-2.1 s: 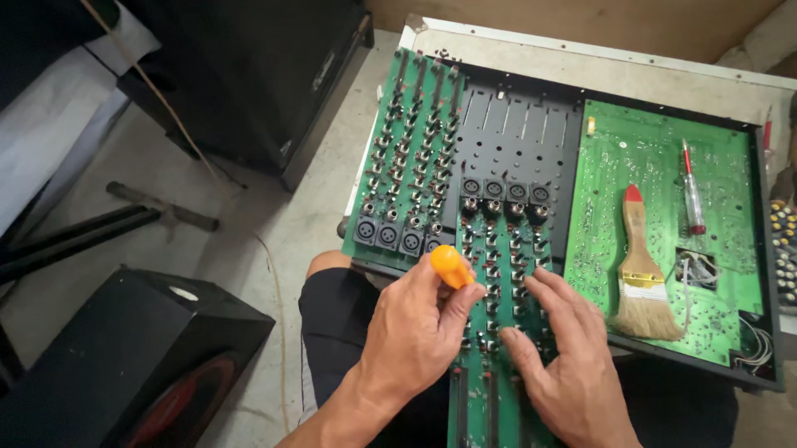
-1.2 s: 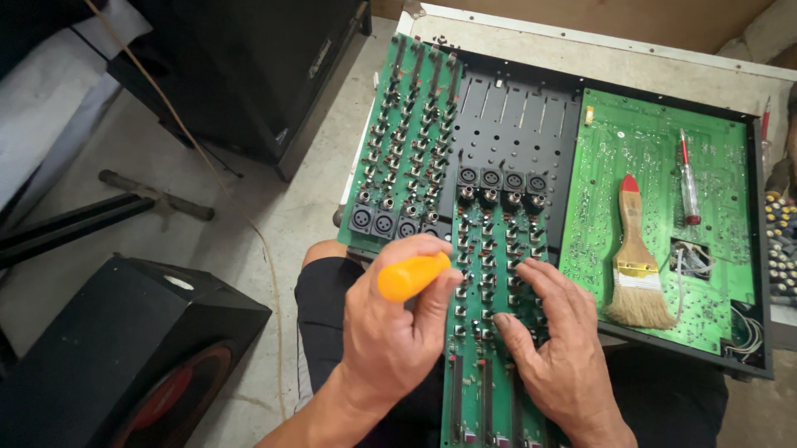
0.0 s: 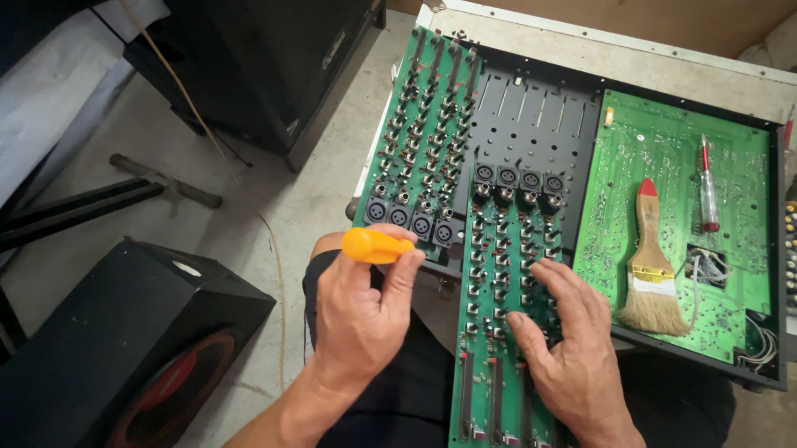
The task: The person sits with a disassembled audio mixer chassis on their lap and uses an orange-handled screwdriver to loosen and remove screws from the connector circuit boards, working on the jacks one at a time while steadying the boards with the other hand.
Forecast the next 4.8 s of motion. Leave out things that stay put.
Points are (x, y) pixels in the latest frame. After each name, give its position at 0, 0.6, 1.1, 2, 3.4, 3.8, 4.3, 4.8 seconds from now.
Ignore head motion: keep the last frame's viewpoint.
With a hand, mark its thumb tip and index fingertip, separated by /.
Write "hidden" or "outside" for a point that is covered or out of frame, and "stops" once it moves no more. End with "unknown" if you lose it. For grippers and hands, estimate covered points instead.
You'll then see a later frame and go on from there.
orange-handled screwdriver: (387, 249) (431, 270) (440, 273) (451, 269) (428, 261) (441, 244) (441, 237) (452, 270)
left hand: (419, 253)/(403, 236) (460, 280)/(446, 261) (461, 281)/(453, 261) (473, 279)/(460, 257) (453, 269)/(442, 253) (463, 256)/(456, 239) (461, 253)/(456, 236) (473, 287)/(469, 263)

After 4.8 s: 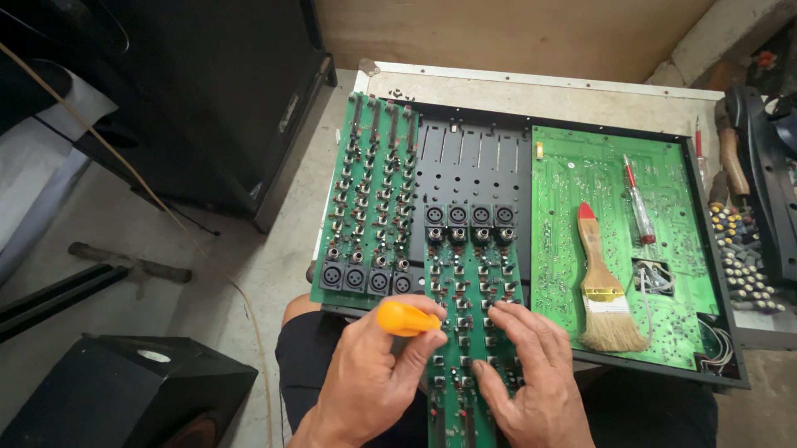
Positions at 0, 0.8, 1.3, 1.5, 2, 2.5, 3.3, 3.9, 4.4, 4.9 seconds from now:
orange-handled screwdriver: (417, 321) (424, 322) (399, 312) (401, 310) (422, 312) (432, 289) (403, 332) (433, 310) (417, 314) (394, 304)
left hand: (439, 335)/(433, 311) (446, 332)/(432, 307) (424, 321)/(415, 301) (427, 320)/(412, 300) (446, 321)/(433, 302) (453, 311)/(446, 293) (427, 337)/(418, 317) (449, 325)/(446, 305) (437, 324)/(431, 303) (412, 314)/(419, 301)

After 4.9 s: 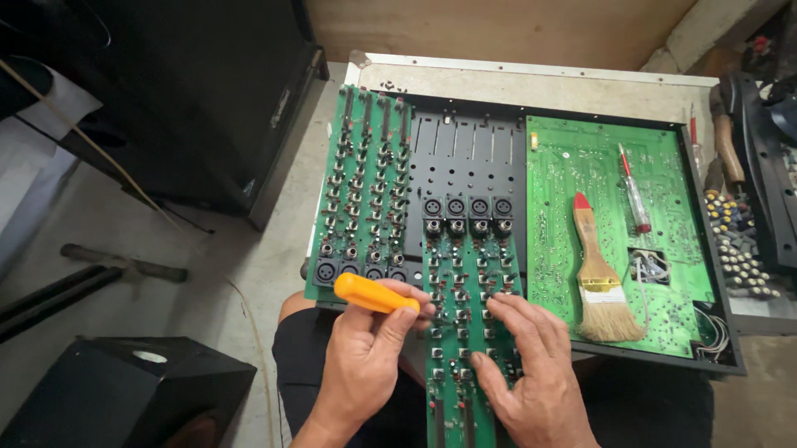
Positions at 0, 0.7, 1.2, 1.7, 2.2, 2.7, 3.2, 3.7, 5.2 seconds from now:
orange-handled screwdriver: (390, 300) (395, 293) (401, 326) (402, 307) (394, 310) (404, 339) (428, 329) (438, 322) (447, 291)
left hand: (408, 309)/(415, 296) (413, 303)/(419, 291) (425, 334)/(424, 312) (423, 315)/(420, 298) (413, 317)/(413, 300) (427, 346)/(421, 318) (449, 337)/(442, 309) (459, 330)/(450, 304) (478, 303)/(452, 287)

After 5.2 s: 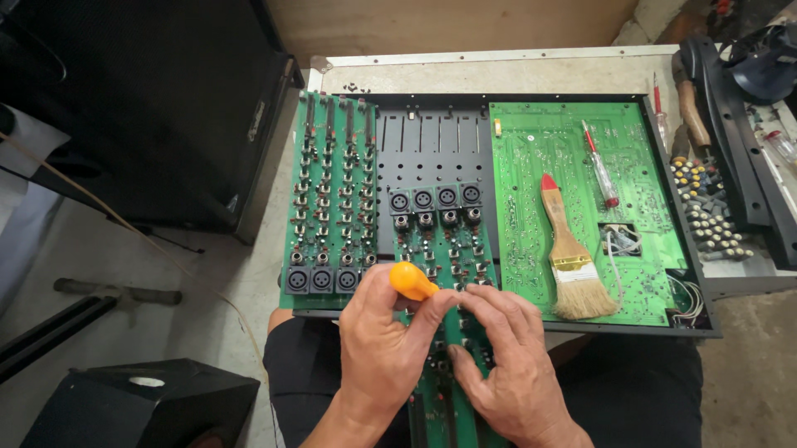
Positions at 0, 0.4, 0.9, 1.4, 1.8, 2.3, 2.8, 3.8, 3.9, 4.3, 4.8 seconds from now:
orange-handled screwdriver: (420, 286) (419, 277) (415, 282) (432, 289) (434, 289) (420, 278) (428, 278) (424, 276) (426, 277) (406, 285) (444, 267)
left hand: (451, 295)/(424, 282) (455, 284)/(423, 278) (452, 287)/(420, 282) (466, 297)/(435, 287) (466, 299)/(437, 285) (456, 286)/(426, 278) (459, 284)/(432, 277) (457, 284)/(430, 279) (457, 285)/(430, 281) (443, 286)/(413, 284) (469, 278)/(439, 276)

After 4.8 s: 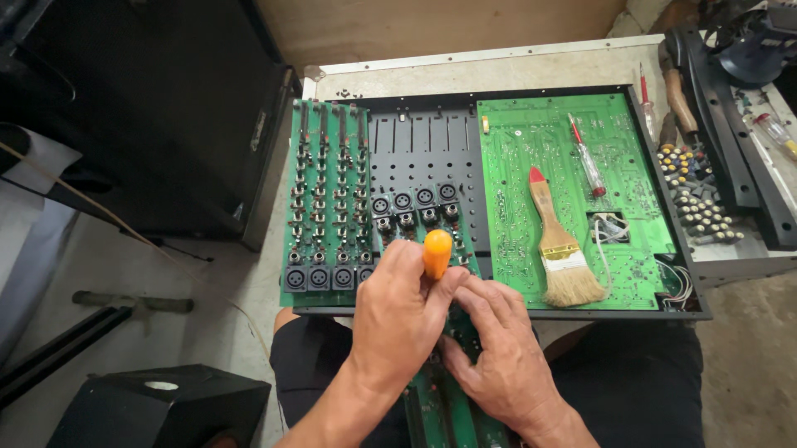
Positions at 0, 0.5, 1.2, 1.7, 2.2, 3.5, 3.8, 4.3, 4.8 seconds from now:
orange-handled screwdriver: (436, 261) (458, 251) (434, 270) (499, 305) (501, 358) (494, 374) (526, 362) (569, 339) (574, 343)
left hand: (460, 271)/(431, 269) (474, 267)/(444, 263) (459, 280)/(431, 274) (473, 321)/(452, 286) (451, 336)/(422, 299) (454, 332)/(430, 300) (456, 333)/(429, 299) (463, 359)/(411, 309) (467, 375)/(418, 323)
right hand: (447, 345)/(455, 287) (445, 345)/(455, 292) (449, 349)/(461, 281) (470, 310)/(477, 285) (478, 354)/(487, 329) (482, 371)/(480, 351) (505, 348)/(518, 331) (540, 331)/(551, 314) (542, 335)/(558, 319)

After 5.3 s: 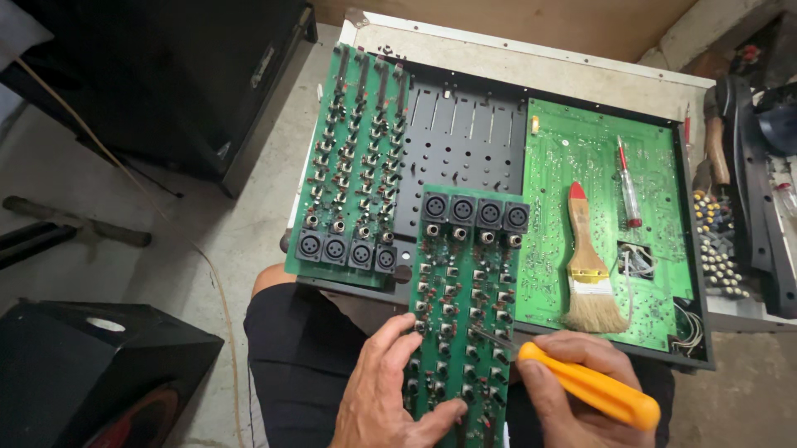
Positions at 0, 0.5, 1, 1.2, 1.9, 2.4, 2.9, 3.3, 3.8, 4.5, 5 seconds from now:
orange-handled screwdriver: (567, 375) (544, 368) (516, 364) (508, 376) (559, 394) (551, 423) (543, 407) (536, 404) (550, 416) (538, 399) (569, 408)
left hand: (453, 408)/(414, 333) (462, 401)/(399, 314) (460, 399)/(401, 315) (459, 396)/(402, 315) (459, 386)/(411, 312) (461, 391)/(440, 350) (463, 390)/(457, 361) (454, 383)/(456, 355) (469, 388)/(461, 339) (472, 387)/(470, 340) (473, 387)/(468, 338)
right hand: (530, 363)/(554, 350) (515, 364)/(537, 344) (488, 364)/(510, 349) (477, 373)/(503, 361) (532, 375)/(565, 369) (526, 406)/(557, 402) (512, 391)/(541, 386) (505, 386)/(534, 385) (522, 394)/(553, 392) (505, 377)/(535, 378) (543, 389)/(575, 384)

